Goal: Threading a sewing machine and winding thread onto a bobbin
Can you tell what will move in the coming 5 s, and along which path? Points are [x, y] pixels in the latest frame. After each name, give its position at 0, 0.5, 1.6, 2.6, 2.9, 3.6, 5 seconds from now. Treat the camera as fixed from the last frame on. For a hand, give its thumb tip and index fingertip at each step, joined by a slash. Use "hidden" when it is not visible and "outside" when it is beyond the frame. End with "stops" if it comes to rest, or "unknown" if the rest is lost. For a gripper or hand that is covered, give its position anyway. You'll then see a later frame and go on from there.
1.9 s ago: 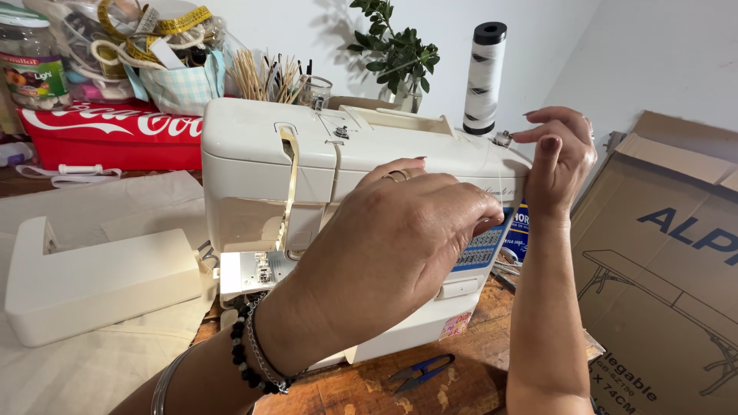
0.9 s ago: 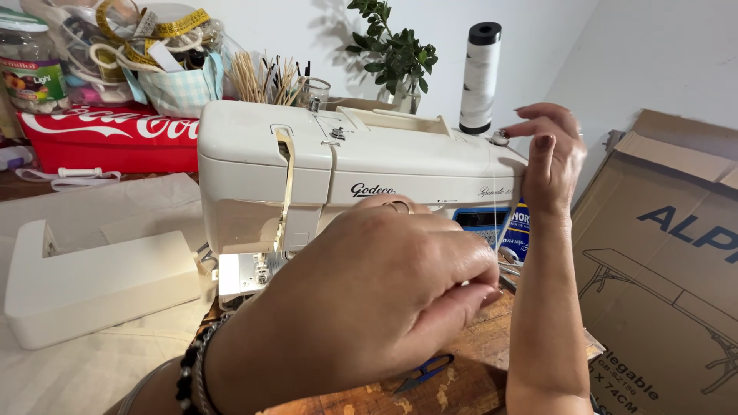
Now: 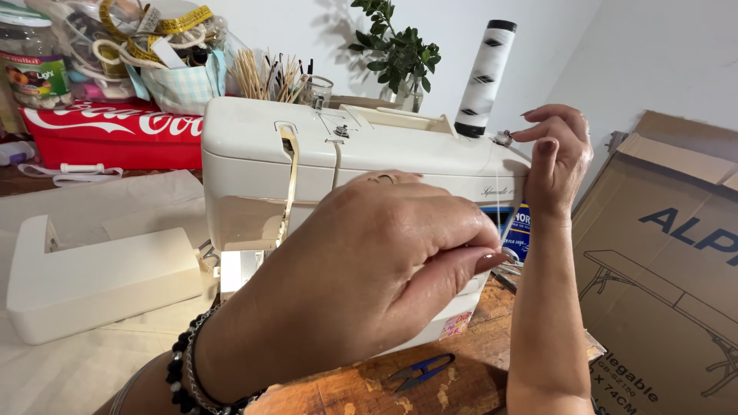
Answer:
white thread strand: [498, 203] [495, 196] [499, 208] [499, 209] [498, 206] [501, 190] [491, 183]
left hand: [496, 257]/[458, 276] [494, 248]/[465, 269] [495, 264]/[467, 297] [493, 269]/[469, 298] [491, 263]/[476, 296] [485, 235]/[471, 256] [478, 223]/[482, 226]
right hand: [555, 139]/[512, 139] [558, 140]/[501, 132] [555, 142]/[509, 137] [558, 138]/[504, 130] [557, 139]/[499, 130] [556, 142]/[507, 137] [561, 140]/[503, 131]

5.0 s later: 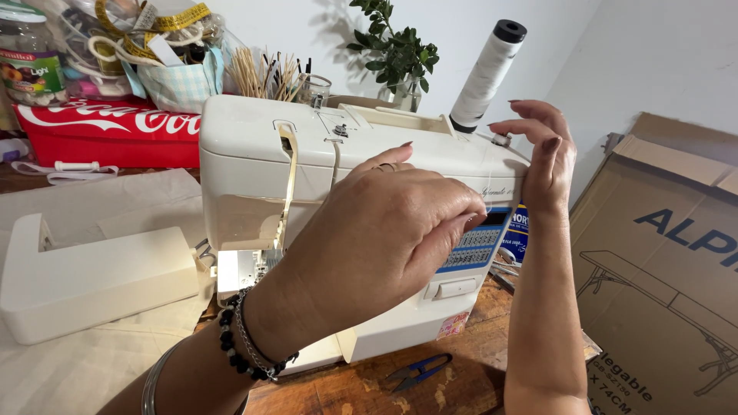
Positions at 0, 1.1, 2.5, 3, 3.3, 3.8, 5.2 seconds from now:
white thread strand: [489, 181] [486, 216] [492, 207] [493, 207] [494, 201] [498, 192] [493, 204]
left hand: [476, 221]/[479, 224] [472, 297]/[437, 314] [478, 285]/[480, 309] [469, 276]/[473, 303] [480, 260]/[489, 280] [481, 237]/[485, 251] [486, 264]/[466, 295]

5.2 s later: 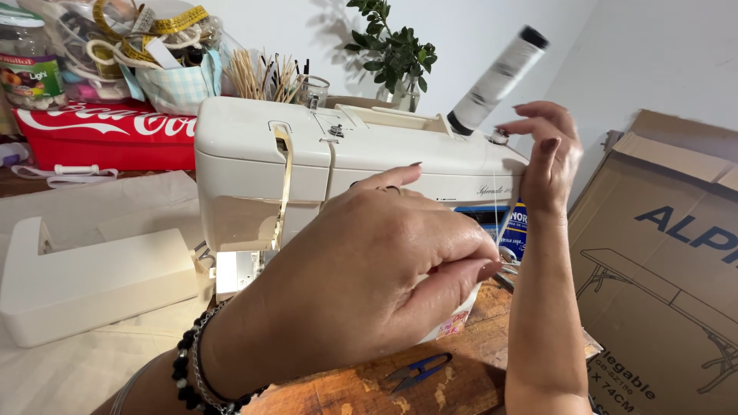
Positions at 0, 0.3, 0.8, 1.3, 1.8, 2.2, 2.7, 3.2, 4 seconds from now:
left hand: [490, 266]/[469, 297] [489, 269]/[473, 301] [487, 270]/[488, 293] [489, 249]/[504, 268] [486, 245]/[498, 266] [486, 244]/[496, 265] [484, 258]/[464, 299] [479, 276]/[486, 303] [478, 237]/[493, 249]

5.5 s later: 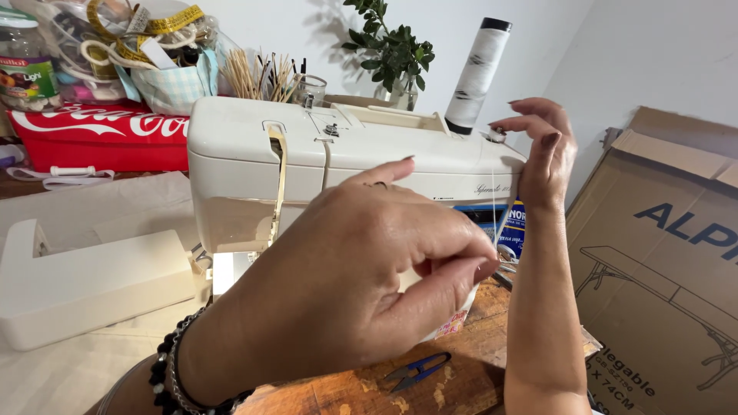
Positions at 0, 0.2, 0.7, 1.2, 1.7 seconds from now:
white thread strand: [494, 202] [491, 200] [499, 205] [495, 201] [490, 186]
left hand: [477, 263]/[472, 291] [474, 272]/[474, 298] [476, 278]/[490, 293] [474, 269]/[485, 290] [456, 235]/[468, 255]
right hand: [556, 135]/[498, 127] [557, 137]/[505, 131] [558, 135]/[498, 125] [555, 124]/[496, 125] [509, 142]/[500, 134]

